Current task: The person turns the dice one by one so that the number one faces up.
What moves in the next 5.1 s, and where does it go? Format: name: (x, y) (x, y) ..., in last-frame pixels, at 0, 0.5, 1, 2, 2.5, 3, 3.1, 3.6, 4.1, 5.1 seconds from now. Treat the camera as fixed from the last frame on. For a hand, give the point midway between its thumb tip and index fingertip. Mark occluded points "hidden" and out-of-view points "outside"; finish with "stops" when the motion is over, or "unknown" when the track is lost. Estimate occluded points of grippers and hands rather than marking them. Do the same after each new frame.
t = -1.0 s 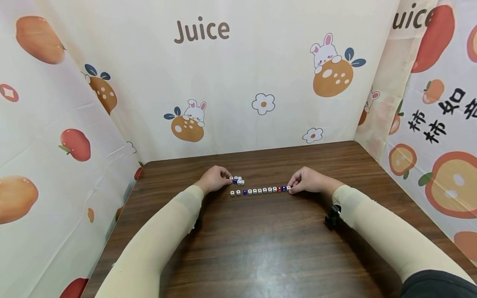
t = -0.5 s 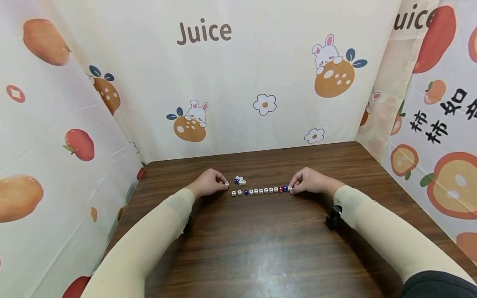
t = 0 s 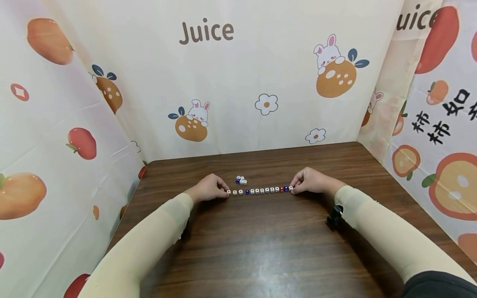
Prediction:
left hand: (227, 196) (228, 197) (229, 198) (229, 198) (227, 198) (225, 183) (226, 181) (233, 182) (232, 182) (236, 184)

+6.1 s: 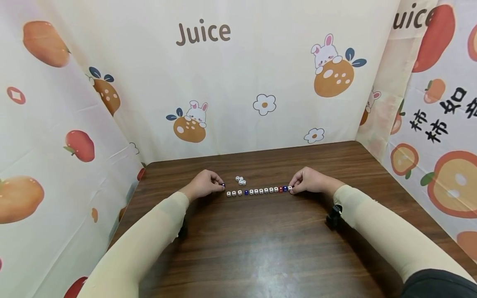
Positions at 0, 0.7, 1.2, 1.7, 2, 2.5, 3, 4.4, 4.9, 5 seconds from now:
blue die: (224, 185) (219, 193) (221, 193) stops
left hand: (223, 188) (218, 196) (221, 197) stops
right hand: (292, 192) (292, 193) (292, 193) (292, 193) (292, 193) (292, 192) (292, 192) (283, 173) (255, 179) (252, 180)

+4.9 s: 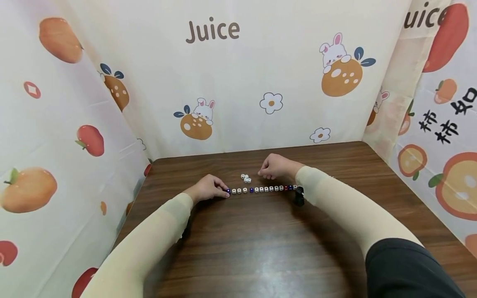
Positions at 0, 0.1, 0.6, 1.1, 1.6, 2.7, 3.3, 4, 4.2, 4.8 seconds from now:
white die: (249, 180) (249, 180) (249, 180) (249, 180) (252, 180) (263, 179) (265, 180) stops
right hand: (261, 177) (258, 178) (253, 182) (254, 182) (255, 183) (263, 183) (267, 184) stops

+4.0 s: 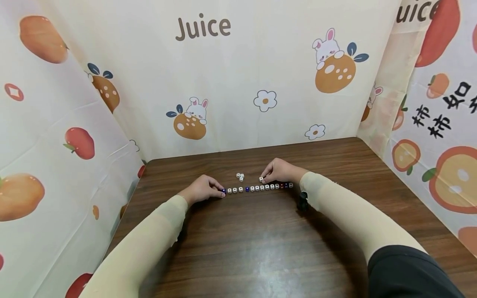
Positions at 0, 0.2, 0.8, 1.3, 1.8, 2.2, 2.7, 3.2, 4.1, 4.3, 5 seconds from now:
right hand: (263, 182) (263, 182) (264, 183) (265, 183) (265, 184) (265, 182) (253, 174) (245, 177) (243, 174) (243, 175) (252, 174)

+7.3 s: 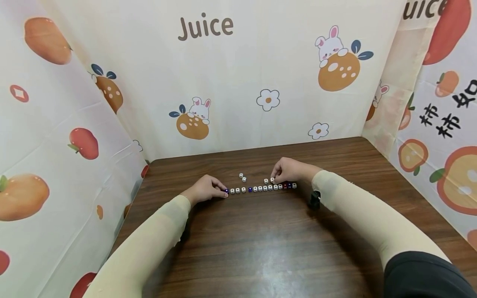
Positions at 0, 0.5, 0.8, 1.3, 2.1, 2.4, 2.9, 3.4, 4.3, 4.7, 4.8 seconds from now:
white die: (244, 179) (244, 179) (244, 179) (244, 179) (243, 179) (245, 179) (245, 179) (245, 179) (274, 171) (282, 175) (282, 175)
right hand: (275, 183) (273, 183) (273, 183) (265, 174) (245, 181) (247, 181) (248, 181) (246, 183) (275, 174) (283, 178) (284, 178)

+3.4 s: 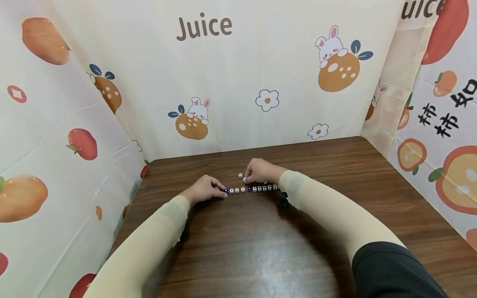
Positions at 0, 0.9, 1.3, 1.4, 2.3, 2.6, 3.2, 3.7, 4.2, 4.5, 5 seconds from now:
white die: (244, 179) (273, 171) (281, 175) (281, 175) (281, 175) (278, 176) (275, 179) (276, 179) (276, 179) (276, 180) hidden
right hand: (246, 183) (274, 174) (283, 178) (283, 178) (283, 179) (280, 179) (278, 182) (278, 182) (277, 178) (262, 174) (241, 175)

